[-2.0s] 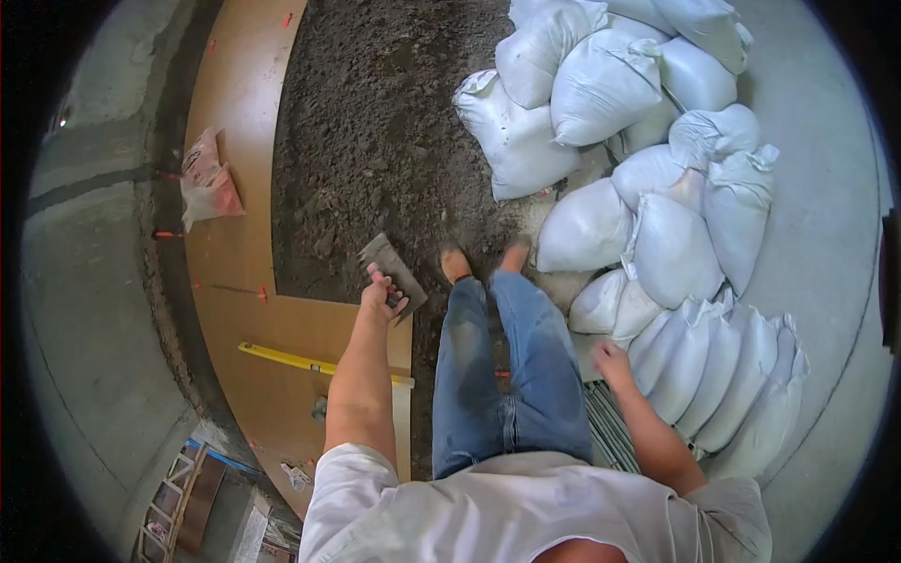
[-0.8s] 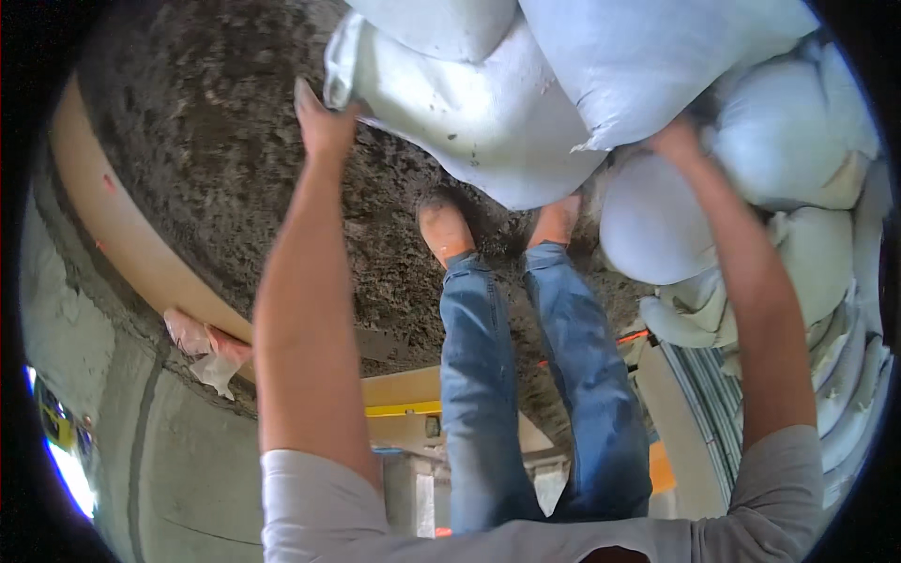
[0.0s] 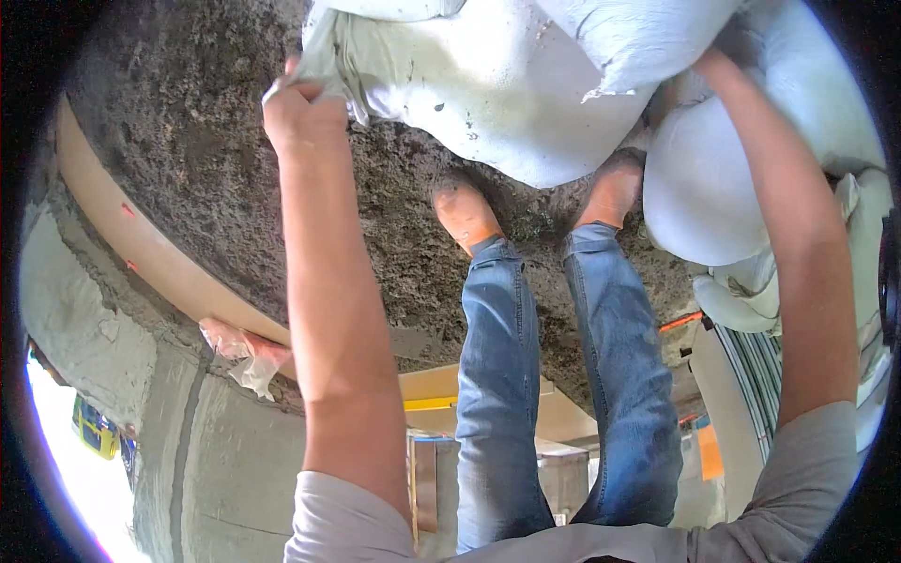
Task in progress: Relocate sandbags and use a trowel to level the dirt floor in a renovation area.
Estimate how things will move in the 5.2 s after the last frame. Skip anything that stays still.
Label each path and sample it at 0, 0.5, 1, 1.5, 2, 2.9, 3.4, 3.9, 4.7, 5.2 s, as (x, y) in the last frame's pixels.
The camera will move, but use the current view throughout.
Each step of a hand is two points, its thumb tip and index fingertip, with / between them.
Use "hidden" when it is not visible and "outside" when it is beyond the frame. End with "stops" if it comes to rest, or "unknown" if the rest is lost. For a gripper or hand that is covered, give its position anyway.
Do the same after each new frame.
white sandbag: (486, 91) (489, 140) (488, 142) (495, 126) (460, 172) (512, 170) (468, 175) (482, 243) (668, 511) (745, 511)
left hand: (310, 77)/(304, 54) (300, 218)/(297, 217) (346, 132)/(330, 133) (339, 170)/(341, 164) (312, 197)/(303, 187) (395, 96)/(383, 95) (324, 95)/(329, 69) (340, 381)/(343, 382) outside unknown
right hand: (667, 54)/(666, 39) (648, 135)/(645, 114) (648, 139)/(651, 135) (654, 137)/(657, 125) (597, 294)/(617, 258) (620, 257)/(633, 257) (570, 311)/(572, 305) (602, 337)/(605, 330) outside outside

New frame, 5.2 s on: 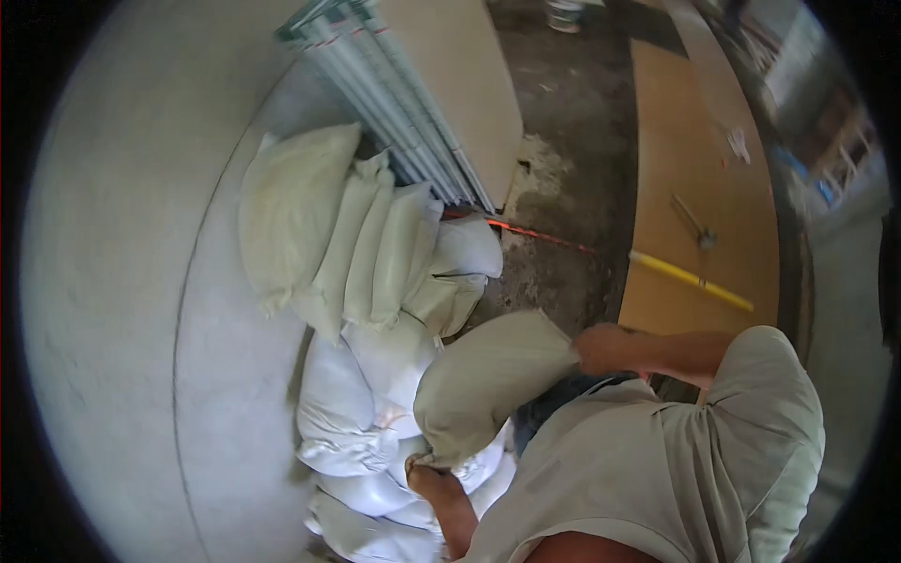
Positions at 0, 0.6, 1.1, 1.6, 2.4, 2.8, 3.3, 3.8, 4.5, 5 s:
white sandbag: (486, 377) (550, 278) (602, 262) (631, 161) (586, 86) (513, 48) (435, 52) stops
left hand: (425, 456)/(425, 454) (485, 235)/(493, 230) (565, 139)/(573, 138) (582, 36)/(586, 37) (518, 26)/(520, 24) outside (410, 21)/(404, 26) (508, 19)/(506, 23) (569, 18)/(569, 23) (604, 26)/(603, 25)
right hand: (590, 363)/(590, 356) (649, 267)/(652, 266) (656, 227)/(660, 236) (632, 106)/(641, 117) (582, 12)/(588, 15) outside outside outside (464, 2)/(464, 3) (485, 22)/(485, 25)

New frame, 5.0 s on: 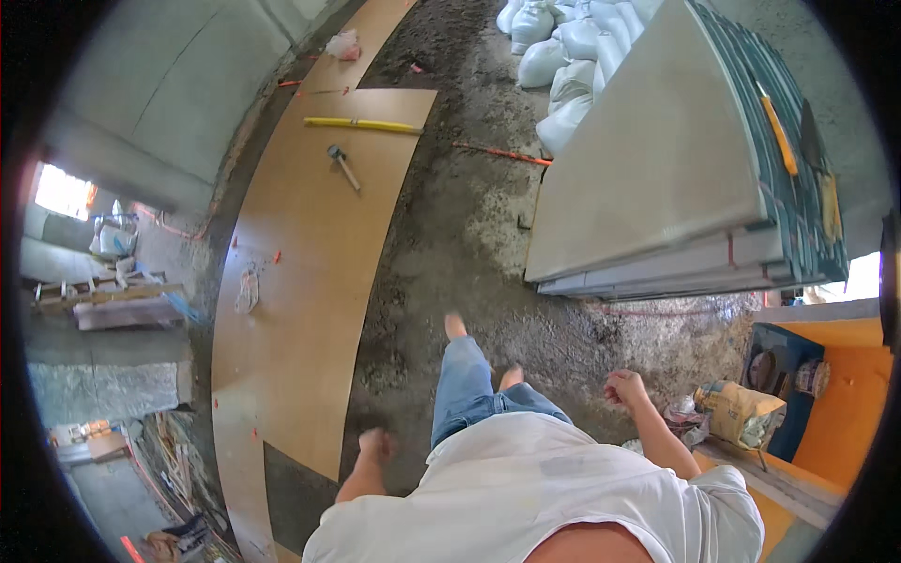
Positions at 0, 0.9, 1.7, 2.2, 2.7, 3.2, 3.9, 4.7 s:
white sandbag: (531, 25) (531, 25) (531, 25) (531, 25) (533, 31) (532, 25) (497, 60) (490, 65)
left hand: (381, 432)/(382, 432) (403, 88)/(405, 92) (410, 7)/(411, 10) (455, 11)/(453, 16) (483, 16)/(484, 17) (475, 9)/(478, 11) (514, 25)/(513, 23) (490, 39)/(508, 39)
right hand: (609, 381)/(607, 378) (588, 246)/(586, 246) (542, 51)/(543, 56) (537, 42)/(545, 57) (546, 17)/(549, 27) (536, 7)/(535, 6) (493, 68)/(490, 64) (479, 83)/(480, 80)

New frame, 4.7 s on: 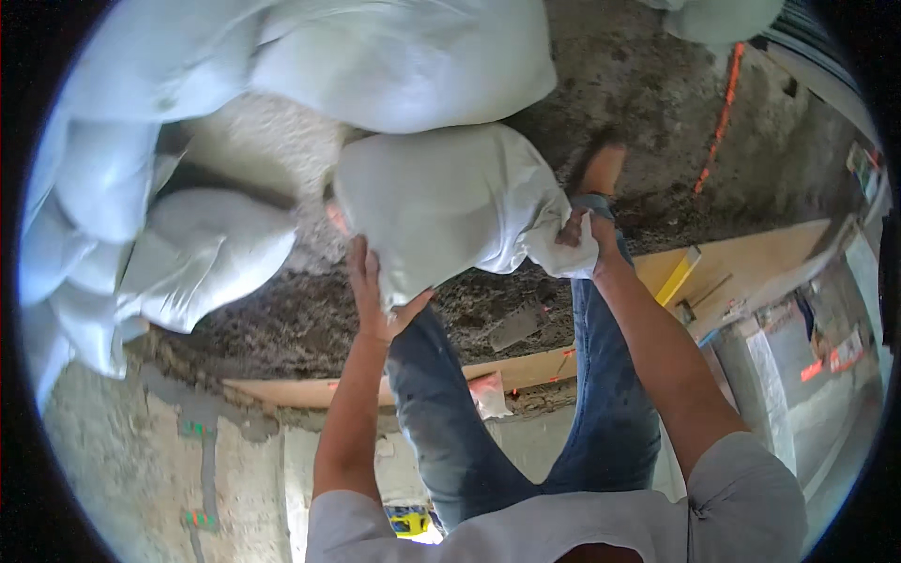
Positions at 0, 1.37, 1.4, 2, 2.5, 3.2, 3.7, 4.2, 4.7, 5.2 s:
white sandbag: (443, 204) (594, 362) (613, 374) (719, 316) (790, 290) (825, 249) (861, 215) (864, 176) hidden hidden
left hand: (427, 290)/(370, 247) (501, 562)/outside outside (804, 457)/(810, 448) (874, 340)/(873, 342) unknown
right hand: (578, 210)/(576, 215) (723, 486)/(713, 493) (726, 495)/(716, 504) (719, 467)/(718, 475) (772, 455)/(774, 459) (844, 369)/(845, 374) (881, 323)/(882, 326) unknown

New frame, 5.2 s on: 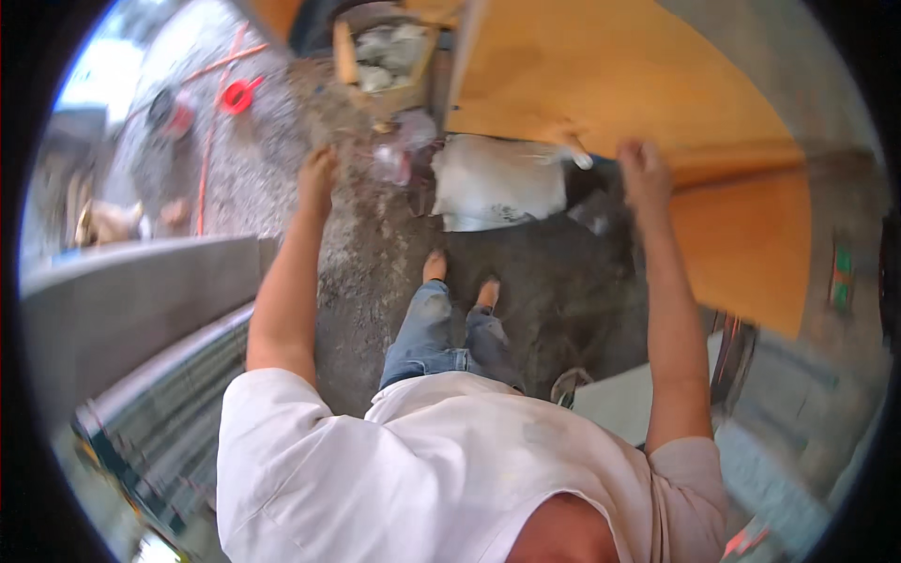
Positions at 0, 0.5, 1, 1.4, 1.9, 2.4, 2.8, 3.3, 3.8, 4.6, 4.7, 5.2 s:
left hand: (333, 168)/(333, 162) (426, 479)/(426, 475) (498, 483)/(500, 479) (399, 523)/(399, 515) (340, 519)/(342, 514) (336, 518)/(337, 515) (209, 506)/(209, 504) (175, 465)/(177, 463) (143, 417)/(144, 415) stops
right hand: (626, 156)/(627, 158) (561, 283)/(563, 280) (361, 280)/(365, 279) (363, 355)/(364, 351) (280, 445)/(284, 437) (216, 446)/(218, 441) (198, 402)/(201, 404) (128, 381)/(131, 380) (118, 382)/(119, 375) (114, 350)/(115, 347) (112, 352)/(113, 351) (118, 367)/(117, 369)

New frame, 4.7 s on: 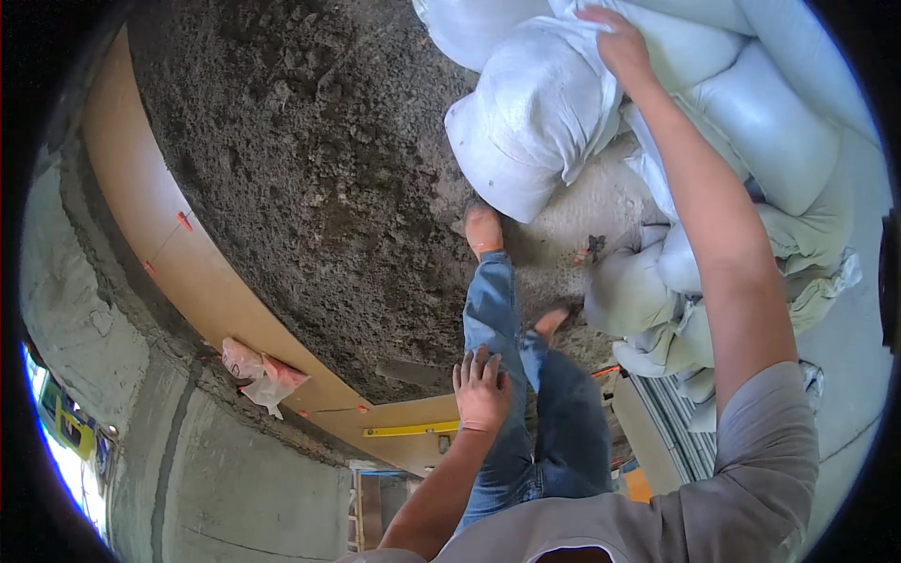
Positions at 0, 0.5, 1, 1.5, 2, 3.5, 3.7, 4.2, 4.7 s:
white sandbag: (532, 120) (550, 145) (551, 242) (571, 248) (539, 255) (603, 505) (583, 508) (551, 500) (560, 500)
left hand: (503, 376)/(497, 358) (506, 378)/(502, 363) (526, 228)/(496, 188) (601, 229)/(613, 209) (532, 278)/(534, 286) (668, 505)/(666, 513) (649, 505)/(648, 511) (600, 500)/(602, 504) (589, 510)/(591, 506)
right hand: (600, 30)/(590, 19) (588, 123)/(587, 130) (619, 341)/(621, 344) (606, 338)/(608, 341) (578, 354)/(578, 359) outside outside (518, 545)/(522, 551) (540, 547)/(542, 552)

